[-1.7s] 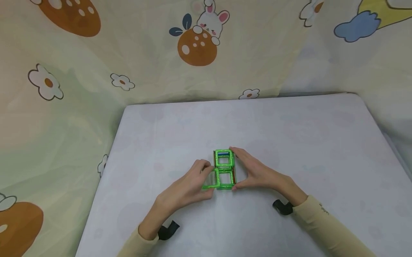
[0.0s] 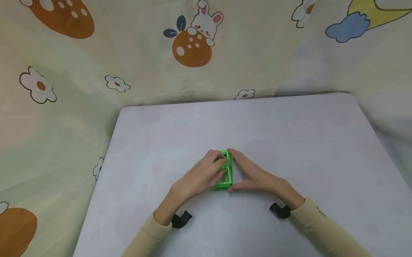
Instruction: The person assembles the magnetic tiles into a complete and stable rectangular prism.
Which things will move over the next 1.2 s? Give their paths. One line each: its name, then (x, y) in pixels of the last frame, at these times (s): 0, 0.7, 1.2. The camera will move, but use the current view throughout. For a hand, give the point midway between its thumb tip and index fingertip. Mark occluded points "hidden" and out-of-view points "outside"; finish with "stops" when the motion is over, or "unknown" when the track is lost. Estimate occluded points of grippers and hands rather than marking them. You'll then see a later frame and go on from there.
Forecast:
green square magnetic tile: (223, 176) (222, 176) (229, 164)
green magnetic tile prism: (222, 170) (222, 168) (223, 161)
left hand: (228, 167) (216, 152) (210, 151)
right hand: (230, 171) (231, 170) (237, 163)

